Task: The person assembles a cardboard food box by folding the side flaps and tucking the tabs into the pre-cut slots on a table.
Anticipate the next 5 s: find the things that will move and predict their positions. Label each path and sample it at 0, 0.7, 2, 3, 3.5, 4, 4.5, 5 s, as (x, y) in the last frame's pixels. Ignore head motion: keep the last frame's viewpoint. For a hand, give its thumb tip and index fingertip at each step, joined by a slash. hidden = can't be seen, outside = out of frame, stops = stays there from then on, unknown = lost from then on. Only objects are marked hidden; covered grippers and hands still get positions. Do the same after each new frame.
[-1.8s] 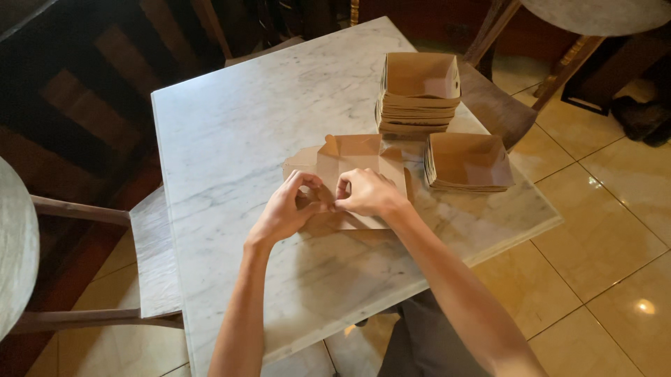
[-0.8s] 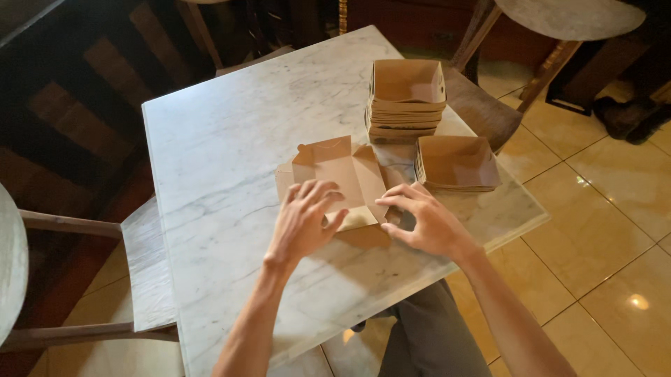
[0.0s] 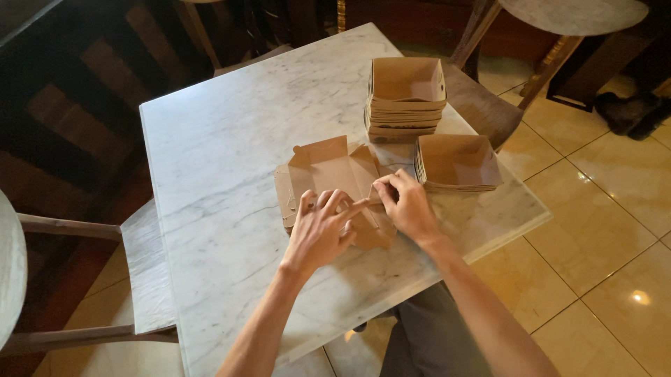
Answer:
left hand: (349, 228)/(363, 210) (352, 231)/(364, 211) (346, 205)/(345, 199) (346, 210)/(355, 203) (324, 215)/(331, 210) (326, 215)/(326, 210) (328, 217)/(335, 208) (333, 231)/(333, 224)
right hand: (376, 187)/(375, 186) (374, 199)/(380, 186) (354, 201)/(353, 201) (358, 203)/(366, 193) (379, 194)/(379, 196) (391, 194)/(382, 195) (390, 213)/(372, 198) (365, 211)/(352, 208)

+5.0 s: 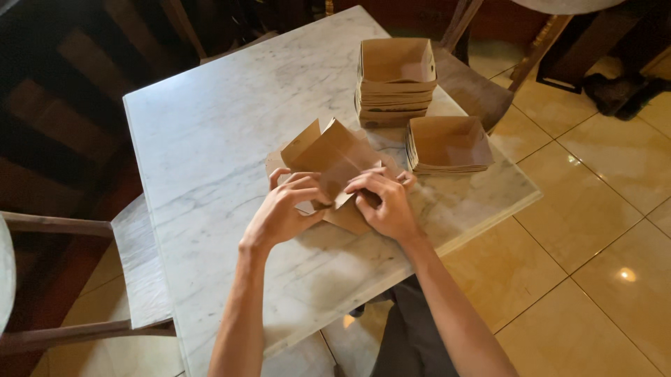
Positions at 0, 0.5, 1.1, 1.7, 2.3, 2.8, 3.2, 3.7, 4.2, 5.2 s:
left hand: (326, 215)/(326, 208) (331, 196)/(316, 188) (324, 196)/(326, 187) (329, 196)/(324, 173) (331, 198)/(311, 175) (324, 204)/(321, 188) (322, 197)/(322, 189) (336, 195)/(334, 180) (342, 187)/(342, 184) (340, 201)/(346, 186)
right hand: (358, 194)/(345, 191) (342, 184)/(343, 184) (340, 179)/(324, 177) (336, 178)/(331, 183) (342, 185)/(327, 186) (342, 191)/(328, 194) (342, 198)/(336, 189) (360, 204)/(341, 177) (363, 188)/(361, 188) (350, 193)/(357, 181)

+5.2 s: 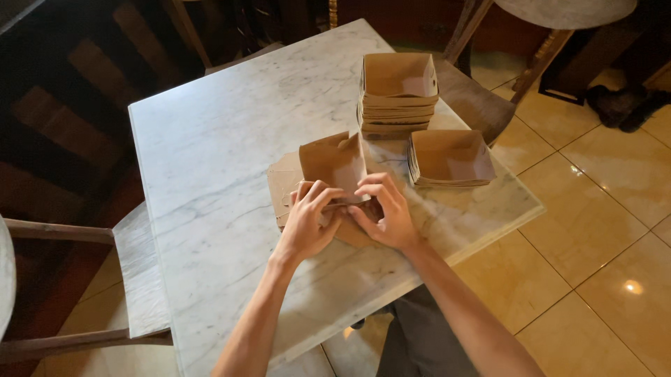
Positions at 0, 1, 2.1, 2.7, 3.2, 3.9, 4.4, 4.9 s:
left hand: (341, 215)/(347, 200) (307, 209)/(323, 193) (329, 210)/(334, 205) (329, 196)/(339, 183) (329, 196)/(330, 193) (329, 199)/(331, 194) (327, 209)/(321, 187) (323, 211)/(325, 187)
right hand: (350, 207)/(357, 194) (382, 201)/(364, 187) (349, 184)/(348, 179) (340, 182)/(340, 178) (340, 182)/(341, 188) (339, 180)/(339, 188) (338, 186)/(335, 194) (344, 193)/(330, 185)

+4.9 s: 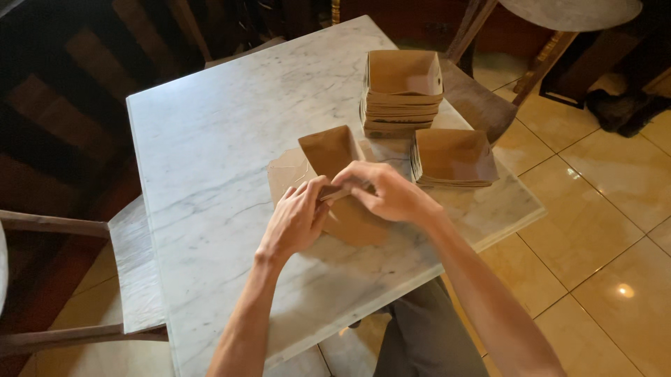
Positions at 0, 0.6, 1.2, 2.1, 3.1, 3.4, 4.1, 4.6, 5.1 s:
brown cardboard food box: (334, 162) (339, 165) (353, 157) (456, 153) (454, 158) stops
flat brown cardboard box blank: hidden hidden (337, 193) (337, 193) (328, 177) (328, 174) (321, 180) (327, 186) (331, 181)
left hand: (327, 208)/(329, 184) (329, 206)/(336, 196) (319, 213)/(321, 202) (338, 215)/(338, 189) (344, 207)/(342, 187) (342, 207)/(340, 188) (334, 209)/(338, 186) (333, 230)/(335, 211) (326, 208)/(332, 207)
right hand: (350, 190)/(335, 182) (361, 177)/(351, 167) (346, 190)/(355, 149) (424, 161)/(433, 115) (345, 185)/(344, 188) (351, 188)/(353, 197) (342, 239)/(342, 201) (361, 216)/(365, 216) (368, 220)/(362, 204)

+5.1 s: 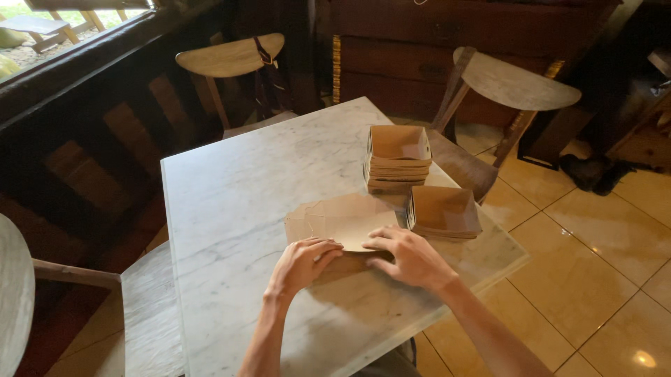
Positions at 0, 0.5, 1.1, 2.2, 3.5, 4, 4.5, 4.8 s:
left hand: (336, 253)/(340, 252) (331, 264)/(329, 255) (334, 243)/(325, 224) (333, 251)/(334, 237) (333, 260)/(336, 255) (320, 254)/(324, 250) (345, 267)/(332, 263) (340, 260)/(339, 253)
right hand: (372, 263)/(366, 250) (386, 262)/(379, 245) (364, 239)/(358, 222) (366, 247)/(367, 240) (352, 267)/(350, 261) (373, 268)/(360, 256) (367, 262)/(365, 259) (357, 248)/(359, 234)

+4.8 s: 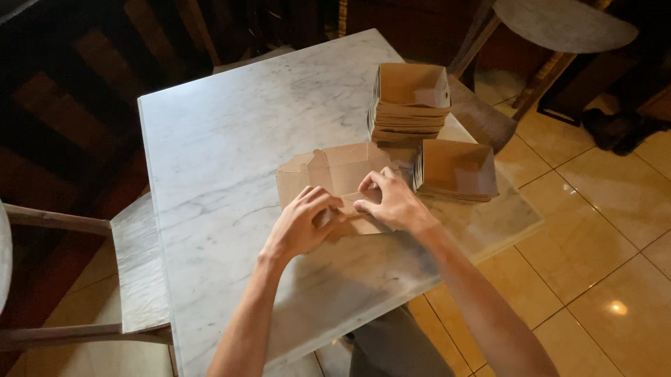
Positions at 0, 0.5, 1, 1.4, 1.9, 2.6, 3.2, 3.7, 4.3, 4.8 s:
left hand: (339, 221)/(338, 213) (345, 221)/(343, 214) (343, 231)/(345, 215) (337, 250)/(331, 220) (323, 217)/(325, 207) (326, 222)/(328, 203) (330, 216)/(326, 203) (356, 229)/(359, 221) (369, 205)/(366, 189) (365, 197)/(361, 190)
right hand: (359, 207)/(362, 192) (357, 213)/(361, 189) (377, 210)/(367, 186) (366, 219)/(372, 223) (337, 221)/(340, 215) (334, 213)/(338, 209) (386, 213)/(377, 200) (383, 219)/(383, 219) (383, 196)/(381, 191) (389, 194)/(381, 189)

